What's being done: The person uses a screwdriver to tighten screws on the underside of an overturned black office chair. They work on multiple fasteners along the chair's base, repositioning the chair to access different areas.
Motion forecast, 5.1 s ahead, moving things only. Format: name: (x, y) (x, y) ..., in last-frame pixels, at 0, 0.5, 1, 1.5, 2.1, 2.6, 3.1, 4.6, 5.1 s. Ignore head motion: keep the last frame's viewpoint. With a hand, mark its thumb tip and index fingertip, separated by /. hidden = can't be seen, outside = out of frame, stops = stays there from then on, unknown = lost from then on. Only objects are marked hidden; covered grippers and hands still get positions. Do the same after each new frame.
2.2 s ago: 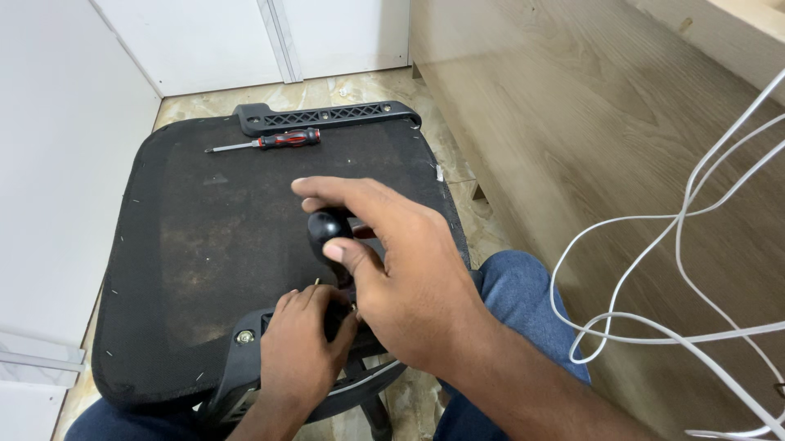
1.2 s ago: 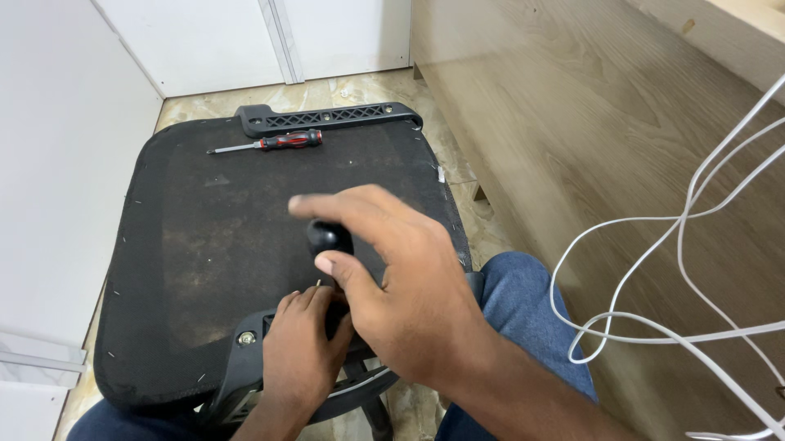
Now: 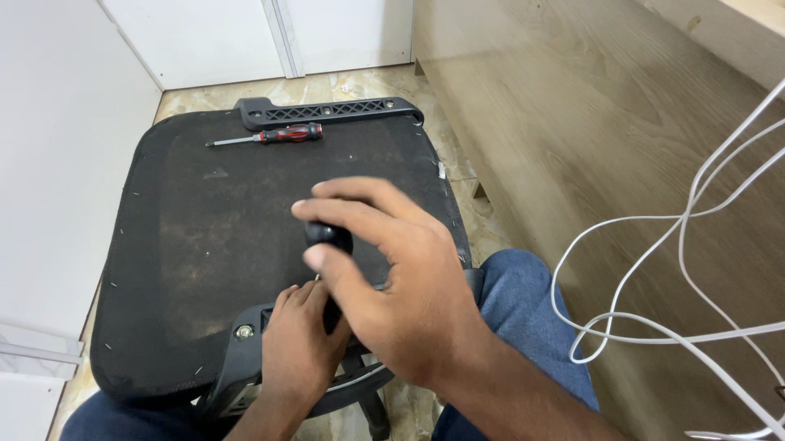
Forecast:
black round-handled screwdriver: (330, 240) (328, 238) (331, 234) (338, 239) (342, 238) (327, 252) (322, 241) (306, 239) (324, 241)
right hand: (320, 260)/(303, 214) (327, 254)/(299, 217) (310, 253)/(301, 208) (308, 258)/(303, 223) (308, 251)/(310, 210) (295, 275)/(294, 242) (300, 265)/(298, 225) (306, 267)/(280, 225) (299, 266)/(293, 233)

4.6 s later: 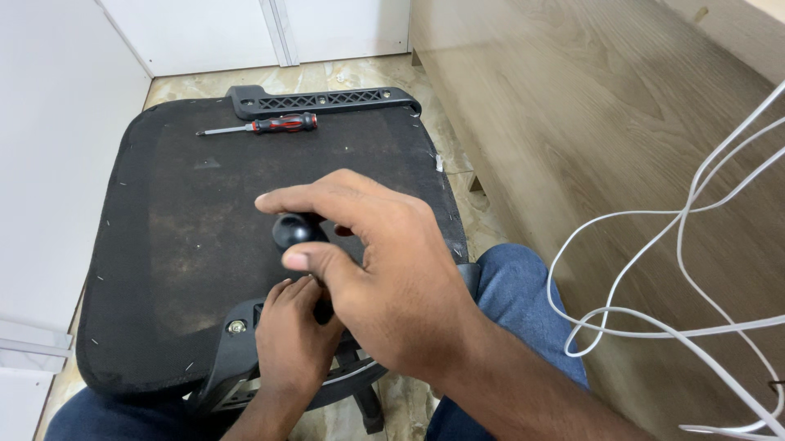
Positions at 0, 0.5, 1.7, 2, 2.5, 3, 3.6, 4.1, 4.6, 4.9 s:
black round-handled screwdriver: (299, 234) (318, 236) (322, 227) (319, 233) (318, 227) (314, 231) (321, 234) (328, 225) (328, 230) (335, 233)
right hand: (299, 262)/(272, 219) (292, 262)/(286, 227) (324, 250)/(297, 185) (289, 262)/(285, 198) (312, 247)/(287, 195) (325, 241)/(286, 195) (302, 261)/(292, 206) (338, 240)/(309, 192) (337, 234)/(301, 198) (309, 251)/(302, 215)

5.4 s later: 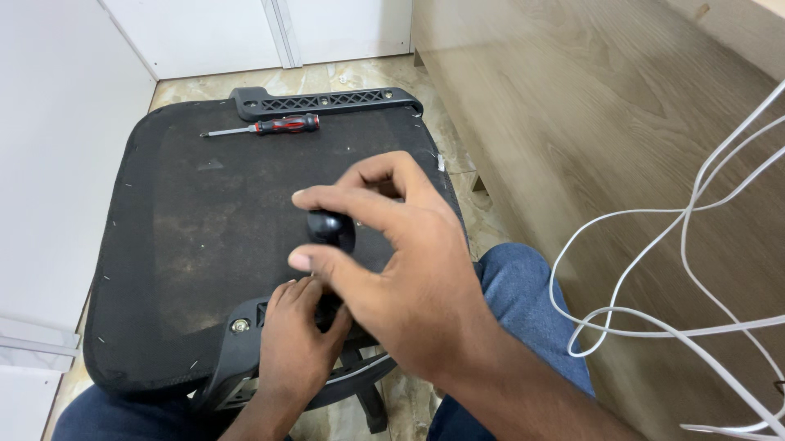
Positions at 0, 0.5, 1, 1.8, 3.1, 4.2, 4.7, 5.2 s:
right hand: (308, 261)/(305, 205) (299, 266)/(292, 207) (298, 258)/(295, 205) (325, 238)/(288, 181) (306, 260)/(298, 218) (314, 266)/(297, 222) (307, 254)/(301, 209) (304, 269)/(298, 202)

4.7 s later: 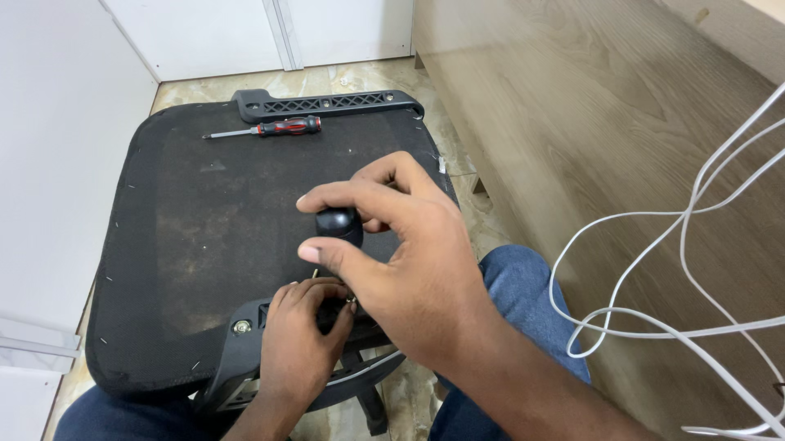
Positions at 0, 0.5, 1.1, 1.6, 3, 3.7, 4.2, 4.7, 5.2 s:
black round-handled screwdriver: (340, 228) (332, 232) (332, 223) (325, 228) (331, 226) (328, 238) (324, 240) (320, 240) (332, 232)
right hand: (309, 253)/(303, 208) (305, 267)/(300, 200) (334, 239)/(309, 189) (332, 241)/(298, 199) (339, 236)/(304, 199) (300, 268)/(292, 216) (296, 264)/(287, 224) (302, 267)/(281, 230) (311, 260)/(301, 217)

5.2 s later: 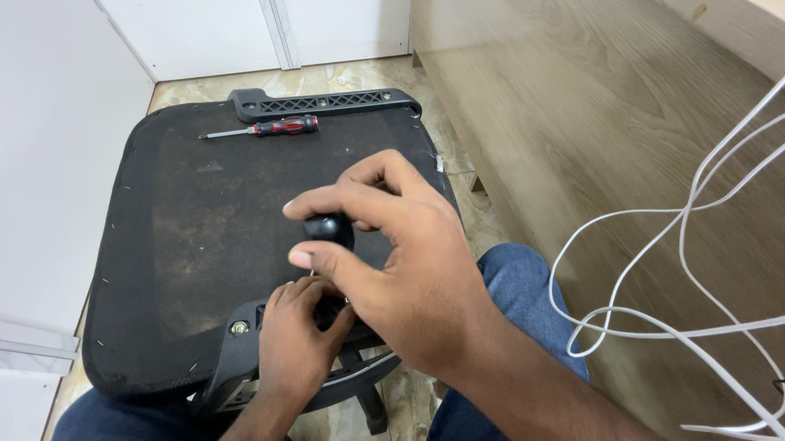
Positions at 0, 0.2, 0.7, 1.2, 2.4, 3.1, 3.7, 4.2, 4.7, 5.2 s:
black round-handled screwdriver: (330, 233) (333, 220) (332, 220) (326, 227) (325, 234) (321, 239) (322, 237) (320, 236) (313, 254) (326, 259)
right hand: (308, 260)/(299, 217) (337, 231)/(304, 170) (340, 239)/(305, 187) (327, 249)/(294, 185) (330, 250)/(285, 212) (297, 266)/(286, 222) (321, 272)/(281, 210) (330, 258)/(284, 205) (286, 294)/(292, 238) (285, 299)/(322, 250)

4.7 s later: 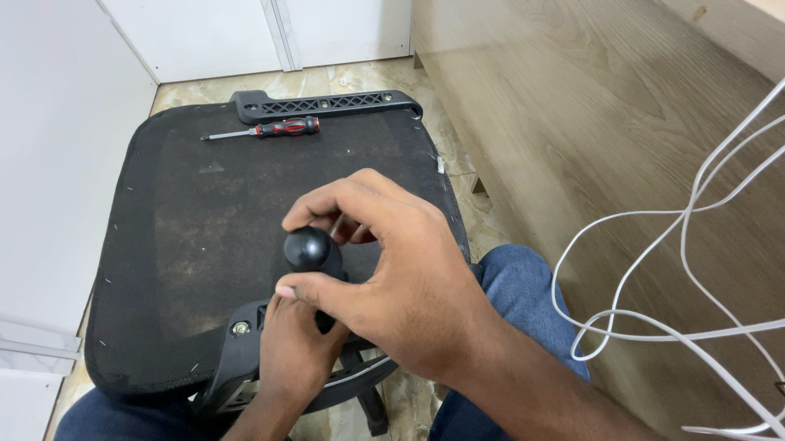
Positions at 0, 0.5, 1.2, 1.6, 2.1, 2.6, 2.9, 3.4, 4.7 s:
black round-handled screwdriver: (313, 254) (325, 259) (319, 245) (319, 234) (328, 230) (324, 240) (325, 227) (326, 224) (353, 105)
left hand: (354, 314)/(336, 296) (354, 315)/(334, 307) (355, 308)/(338, 289) (354, 307)/(338, 295) (351, 313)/(337, 296) (352, 309)/(337, 297) (352, 311)/(337, 296) (354, 312)/(340, 296) (297, 303)/(298, 252)
right hand: (285, 293)/(292, 238) (284, 298)/(322, 249) (282, 276)/(284, 225) (315, 258)/(282, 211) (320, 255)/(287, 210) (287, 272)/(288, 222) (329, 248)/(299, 191) (323, 246)/(289, 199) (347, 115)/(327, 90)

